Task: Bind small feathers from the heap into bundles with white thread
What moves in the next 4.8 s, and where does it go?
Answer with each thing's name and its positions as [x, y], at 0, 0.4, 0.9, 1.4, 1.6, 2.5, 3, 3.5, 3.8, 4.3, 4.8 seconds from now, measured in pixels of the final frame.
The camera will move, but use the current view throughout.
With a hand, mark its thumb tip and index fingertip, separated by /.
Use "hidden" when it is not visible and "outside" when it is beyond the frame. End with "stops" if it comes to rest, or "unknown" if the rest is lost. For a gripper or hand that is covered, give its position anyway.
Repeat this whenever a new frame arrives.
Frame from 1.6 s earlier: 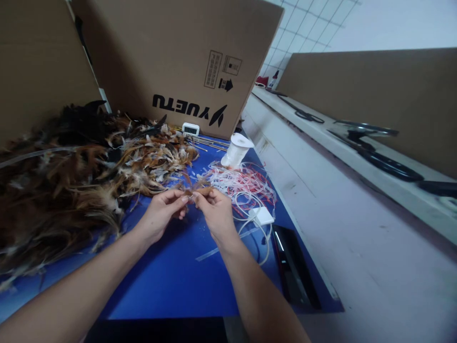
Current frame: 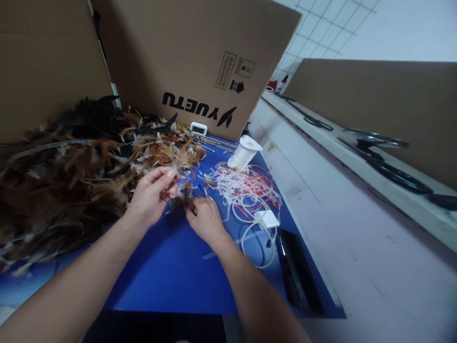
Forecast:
small bundle of brown feathers: [174, 171] [176, 172] [185, 177] [195, 189] [196, 191] [199, 194] [199, 195] [204, 202] [211, 203] [207, 193] [176, 158]
small brown feather: [189, 203] [194, 202] [208, 195] [215, 190] [217, 196] [221, 205] [221, 208] [220, 207] hidden hidden hidden
left hand: [176, 174]/[174, 176] [177, 175]/[174, 177] [186, 181]/[183, 185] [203, 201]/[195, 211] [205, 204]/[195, 215] [206, 208]/[195, 218] [205, 209]/[197, 217] [204, 208]/[199, 212] [203, 207]/[198, 209] [199, 198]/[193, 201] [171, 171]/[165, 174]
right hand: [188, 209]/[188, 212] [198, 201]/[199, 205] [206, 196]/[212, 189] [218, 192]/[225, 182] [219, 193]/[227, 182] [207, 205]/[216, 191] [207, 206]/[215, 195] [209, 207]/[215, 194] [218, 194]/[225, 185] [224, 186]/[224, 183] [189, 210]/[188, 212]

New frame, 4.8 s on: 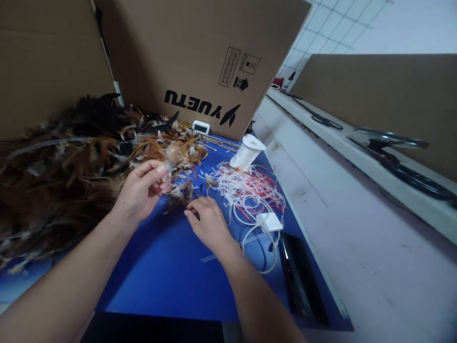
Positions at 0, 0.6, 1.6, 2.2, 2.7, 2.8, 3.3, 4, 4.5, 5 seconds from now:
small bundle of brown feathers: [174, 157] [176, 160] [181, 164] [193, 176] [196, 183] [197, 182] [195, 180] [196, 182] [198, 184] [206, 190]
small brown feather: hidden hidden [189, 205] [197, 202] [201, 201] [201, 201] [200, 200] [195, 199] [199, 198] hidden
left hand: [168, 171]/[162, 174] [170, 172]/[164, 176] [173, 176]/[168, 178] [186, 186]/[182, 188] [192, 191]/[188, 192] [191, 191]/[187, 191] [189, 189]/[186, 190] [189, 190]/[187, 191] [193, 191]/[189, 192] [192, 197]/[195, 197]
right hand: [188, 211]/[187, 212] [177, 208]/[172, 209] [199, 207]/[198, 211] [207, 201]/[208, 197] [210, 199]/[213, 195] [210, 199]/[212, 195] [210, 200]/[211, 196] [195, 203]/[193, 197] [204, 199]/[203, 202] [222, 194]/[220, 197]

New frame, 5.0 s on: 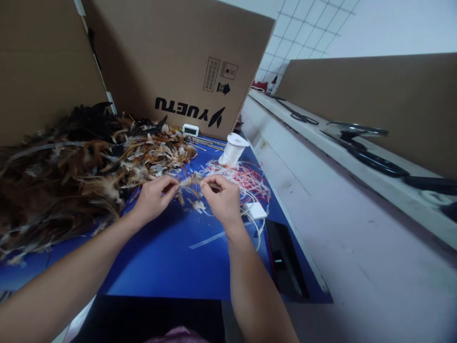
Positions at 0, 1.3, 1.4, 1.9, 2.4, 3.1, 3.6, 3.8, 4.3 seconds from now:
small bundle of brown feathers: [190, 181] [189, 185] [189, 185] [189, 185] [189, 186] [190, 185] [190, 186] [189, 181] [176, 169]
left hand: [178, 189]/[181, 189] [180, 190]/[181, 190] [180, 190]/[181, 190] [180, 190]/[182, 191] [180, 190]/[182, 192] [180, 189]/[182, 192] [180, 190]/[182, 191] [179, 186]/[178, 190] [167, 175]/[163, 177]
right hand: [204, 183]/[202, 186] [195, 190]/[192, 193] [195, 190]/[192, 194] [192, 190]/[189, 192] [190, 189]/[190, 192] [191, 188]/[191, 192] [189, 189]/[188, 190] [199, 179]/[198, 184] [191, 191]/[188, 191]

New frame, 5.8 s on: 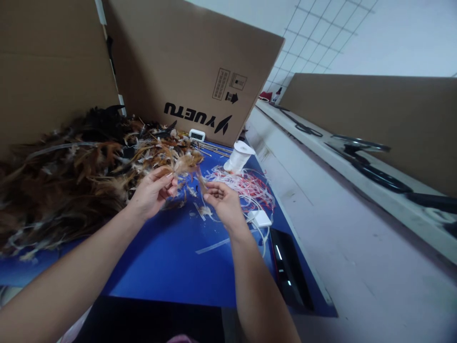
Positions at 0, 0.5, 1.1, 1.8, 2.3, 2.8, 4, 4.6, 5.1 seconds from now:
small bundle of brown feathers: [184, 167] [186, 169] [185, 172] [189, 179] [190, 177] [190, 177] [197, 186] [197, 182] [200, 203]
slender brown feather: [202, 183] [208, 185] [201, 184] [199, 193] [200, 193] [199, 197] [198, 199] [213, 183] [219, 185]
left hand: [176, 176]/[171, 178] [178, 178]/[173, 179] [181, 180]/[176, 184] [189, 186]/[189, 189] [188, 183]/[188, 187] [186, 184]/[184, 186] [191, 190]/[190, 192] [190, 189]/[186, 189] [195, 199]/[191, 204]
right hand: [204, 195]/[205, 185] [202, 196]/[205, 190] [199, 194]/[202, 194] [196, 203]/[194, 197] [197, 195]/[193, 198] [197, 198]/[196, 199] [191, 204]/[188, 203] [218, 184]/[218, 183] [221, 183]/[221, 183]

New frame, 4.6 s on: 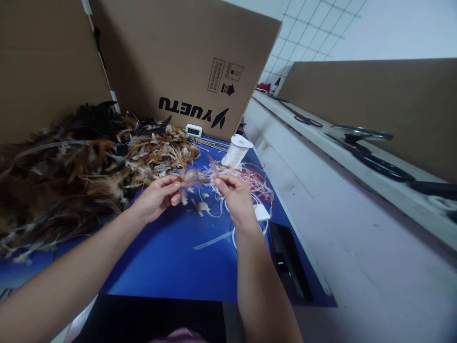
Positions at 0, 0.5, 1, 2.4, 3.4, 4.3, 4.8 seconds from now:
small bundle of brown feathers: [191, 178] [195, 199] [195, 201] [196, 200] [195, 198] [182, 177] [179, 171]
slender brown feather: [208, 178] [214, 180] [211, 181] [204, 186] [203, 186] [198, 193] [202, 180]
left hand: [184, 185]/[181, 185] [189, 195]/[186, 200] [190, 197]/[187, 202] [190, 196]/[187, 202] [190, 197]/[188, 200] [181, 186]/[176, 188] [175, 177]/[166, 181]
right hand: [214, 179]/[214, 178] [215, 178]/[216, 178] [201, 186]/[201, 185] [194, 193]/[194, 192] [194, 195]/[194, 189] [191, 197]/[189, 198] [202, 186]/[204, 187]

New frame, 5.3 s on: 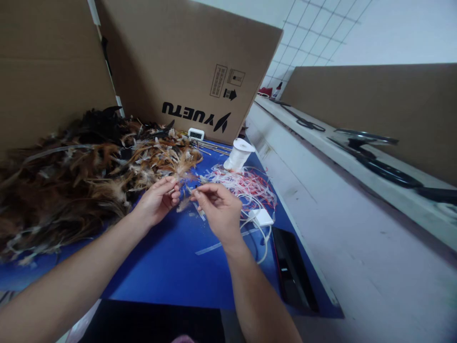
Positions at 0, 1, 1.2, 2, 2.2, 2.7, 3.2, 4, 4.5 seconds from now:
small bundle of brown feathers: [182, 171] [184, 173] [185, 175] [178, 171] [179, 170] [179, 169] [173, 165] [185, 177] [189, 180]
slender brown feather: [186, 202] [171, 199] [174, 238] [174, 238] [174, 238] [173, 222] [175, 212] [209, 186] [208, 193]
left hand: [180, 181]/[174, 184] [182, 184]/[177, 187] [182, 185]/[178, 189] [176, 180]/[170, 183] [176, 180]/[170, 183] [176, 180]/[171, 183] [171, 175]/[165, 179] [183, 187]/[172, 192] [185, 187]/[181, 189]
right hand: [197, 192]/[197, 190] [178, 204]/[173, 206] [174, 206]/[170, 207] [181, 218]/[173, 218] [175, 220]/[175, 223] [182, 220]/[181, 220] [189, 215]/[183, 216] [209, 185]/[211, 185] [200, 193]/[202, 192]

